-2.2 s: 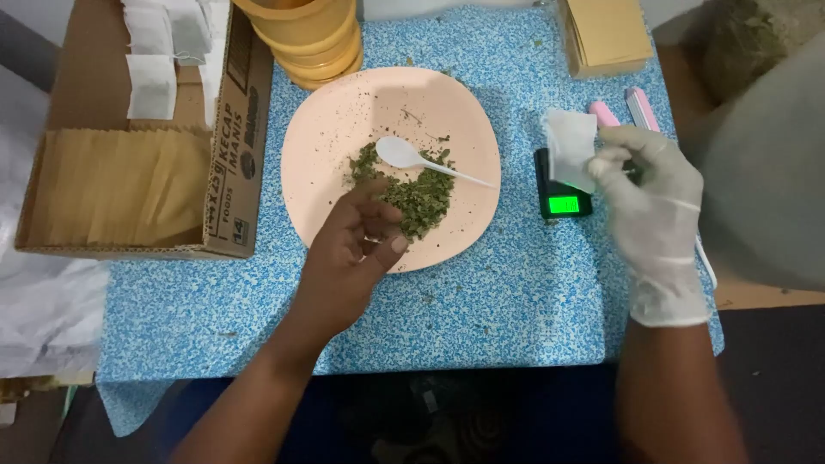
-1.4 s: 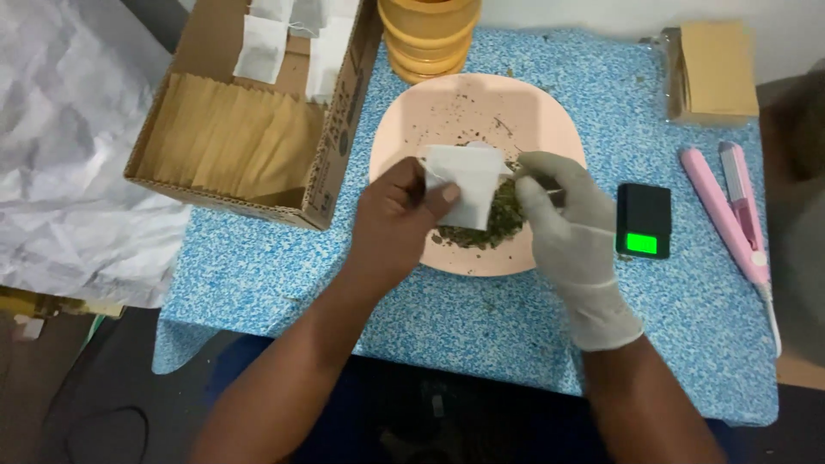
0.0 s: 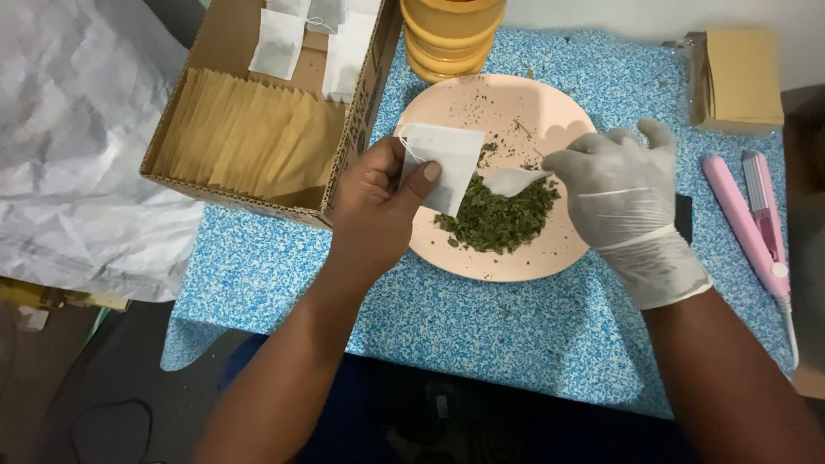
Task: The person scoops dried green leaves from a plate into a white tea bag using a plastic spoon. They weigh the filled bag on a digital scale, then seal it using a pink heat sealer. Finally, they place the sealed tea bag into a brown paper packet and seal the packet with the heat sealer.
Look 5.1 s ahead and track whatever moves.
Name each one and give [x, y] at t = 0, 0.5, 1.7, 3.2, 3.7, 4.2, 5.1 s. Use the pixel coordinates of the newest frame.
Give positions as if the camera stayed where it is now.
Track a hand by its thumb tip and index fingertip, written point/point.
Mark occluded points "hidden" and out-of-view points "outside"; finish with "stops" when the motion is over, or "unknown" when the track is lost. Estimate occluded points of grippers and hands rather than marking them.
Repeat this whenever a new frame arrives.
white tea bag: [443, 166] [444, 167] [479, 206] [485, 187] [459, 174] stops
white plastic spoon: [531, 177] [532, 177] [573, 155] [540, 164] [539, 165] [530, 178] [539, 171]
left hand: [434, 167]/[415, 184] [434, 168]/[427, 173] [459, 202]/[448, 217] [461, 192]/[449, 220] [435, 171]/[430, 196] [429, 170]/[444, 159] [437, 171]/[422, 201]
right hand: [586, 165]/[548, 166] [563, 169]/[550, 165] [624, 151]/[608, 143] [670, 153]/[584, 167] [581, 158]/[562, 156] [555, 176]/[547, 171] [576, 158]/[558, 162]

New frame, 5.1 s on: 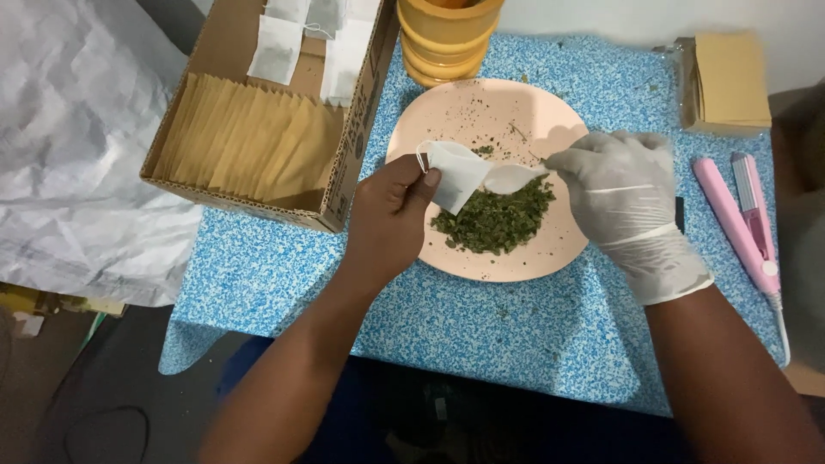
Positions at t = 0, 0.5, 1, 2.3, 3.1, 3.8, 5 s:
white tea bag: [455, 175] [454, 177] [456, 177] [453, 178] [465, 192] [473, 201] [484, 188]
white plastic spoon: [531, 173] [531, 175] [533, 180] [535, 175] [577, 152] [554, 163] [530, 160]
left hand: [432, 172]/[418, 202] [431, 178]/[416, 200] [433, 177]/[411, 199] [432, 176]/[414, 202] [445, 184]/[428, 209] [454, 193]/[442, 213] [469, 194]/[467, 197]
right hand: [567, 160]/[550, 164] [560, 165]/[547, 165] [568, 172]/[555, 171] [565, 178]/[550, 168] [621, 153]/[606, 140] [604, 161]/[589, 154] [606, 158]/[565, 158]

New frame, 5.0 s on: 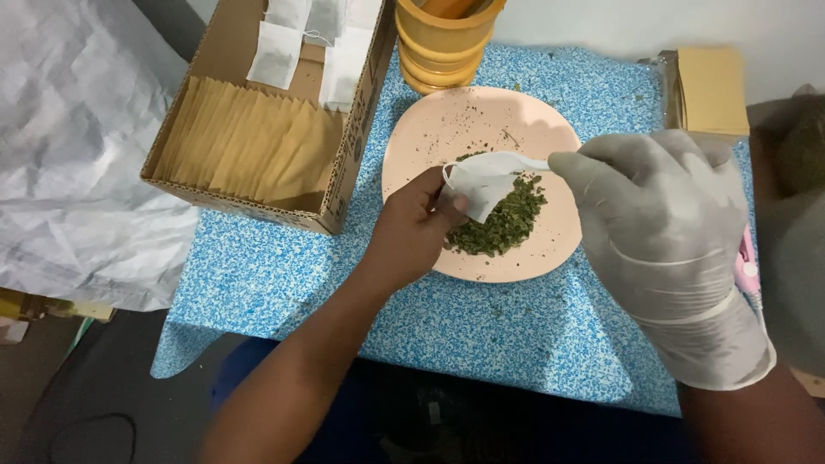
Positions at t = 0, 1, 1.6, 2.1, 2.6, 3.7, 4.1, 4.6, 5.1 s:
white tea bag: [480, 189] [481, 180] [480, 214] [487, 223] [481, 221] [480, 240] [519, 255] stops
white plastic spoon: [525, 162] hidden [499, 192] stops
left hand: [466, 195]/[463, 198] [470, 208]/[472, 166] [477, 211]/[486, 203] [486, 227]/[492, 210] [493, 227]/[491, 213] [493, 248]/[493, 235] [526, 267]/[518, 241] [509, 243]/[503, 238] [516, 252]/[531, 248]
right hand: [598, 160]/[558, 160] [518, 186]/[518, 168] [504, 212]/[505, 206] [520, 223]/[520, 212] [718, 250]/[702, 234] [664, 258]/[655, 236] [529, 278]/[530, 263] stops

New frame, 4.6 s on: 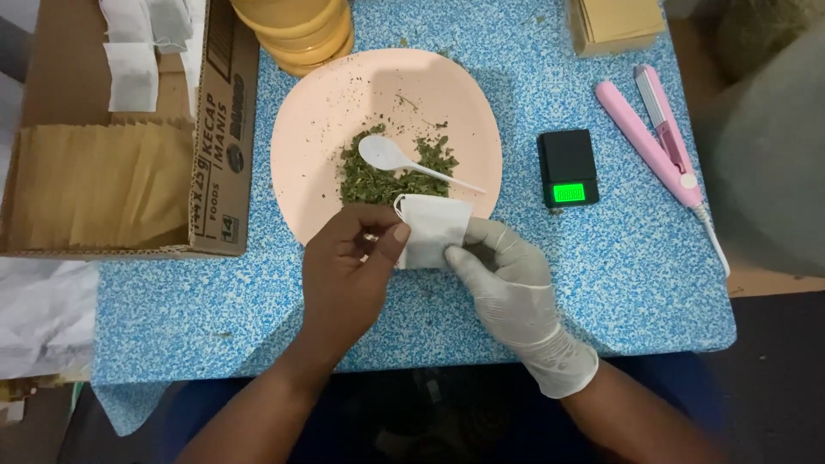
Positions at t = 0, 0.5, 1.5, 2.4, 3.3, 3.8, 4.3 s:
white tea bag: [432, 232] [430, 234] [594, 139] [575, 149] stops
left hand: [399, 227]/[397, 221] [404, 236]/[421, 227] [415, 260]/[425, 229] [413, 259]/[422, 226] [413, 258]/[422, 229] stops
right hand: [443, 249]/[447, 231] [440, 250]/[443, 233] [606, 160]/[617, 133] [634, 142]/[621, 126] [646, 143]/[627, 134] stops

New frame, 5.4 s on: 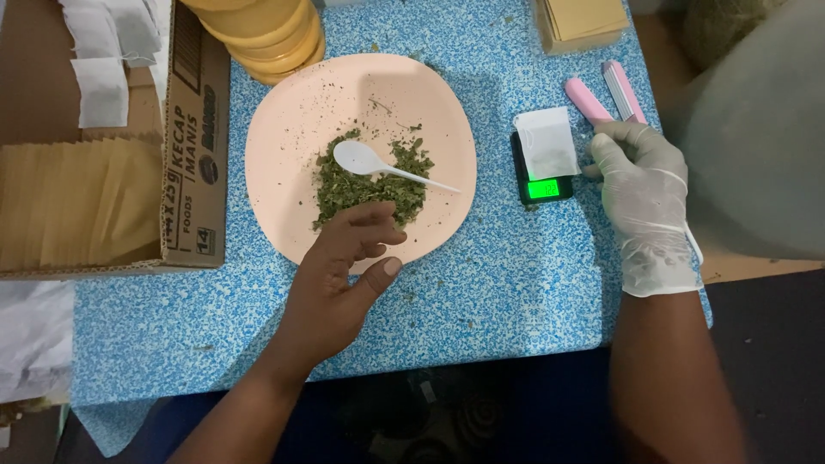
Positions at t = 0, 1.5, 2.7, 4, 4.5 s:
white tea bag: [548, 143] [545, 138] [263, 167] [268, 168] [271, 165]
white plastic spoon: [387, 168] [387, 168] [385, 168] [387, 108] [383, 118]
left hand: [395, 261]/[403, 233] [385, 255]/[396, 227] [251, 174]/[257, 175] [243, 177]/[243, 190] [244, 180]/[242, 184]
right hand: [597, 140]/[590, 126] [577, 152]/[572, 135] [412, 177]/[416, 163] [421, 116]/[412, 107] [428, 112]/[409, 109]

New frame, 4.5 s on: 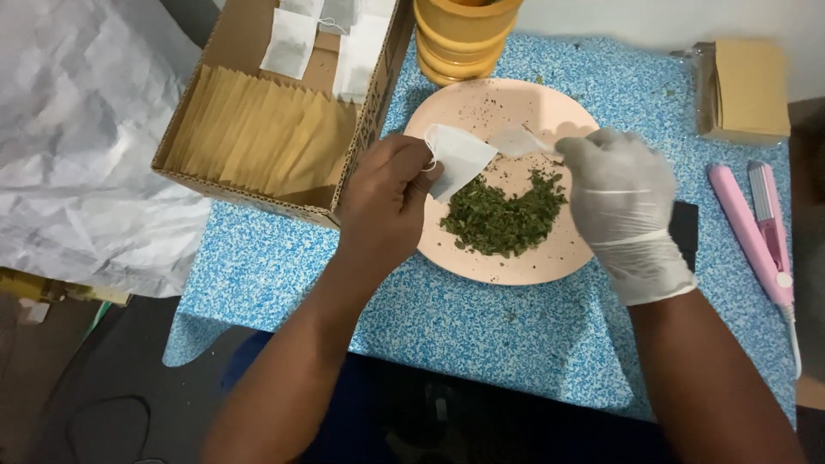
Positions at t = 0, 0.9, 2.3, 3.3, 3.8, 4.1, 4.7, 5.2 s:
white tea bag: [458, 160] [458, 162] [460, 165] [468, 174] [467, 177] [470, 179] [485, 196] [488, 200]
white plastic spoon: [539, 146] [529, 167] [543, 181] [560, 172] [553, 185] [559, 180] [571, 167] [563, 174]
left hand: [432, 165]/[429, 169] [437, 161]/[432, 173] [434, 168]/[430, 174] [441, 179]/[438, 186] [441, 184]/[442, 188] [442, 185]/[443, 189] [454, 198]/[461, 198] [460, 199]/[469, 197]
right hand: [584, 153]/[565, 145] [563, 170]/[553, 167] [576, 171]/[558, 172] [597, 175]/[582, 168] [588, 189]/[571, 183] [593, 186]/[578, 177] [621, 175]/[608, 164] [616, 175]/[598, 165]

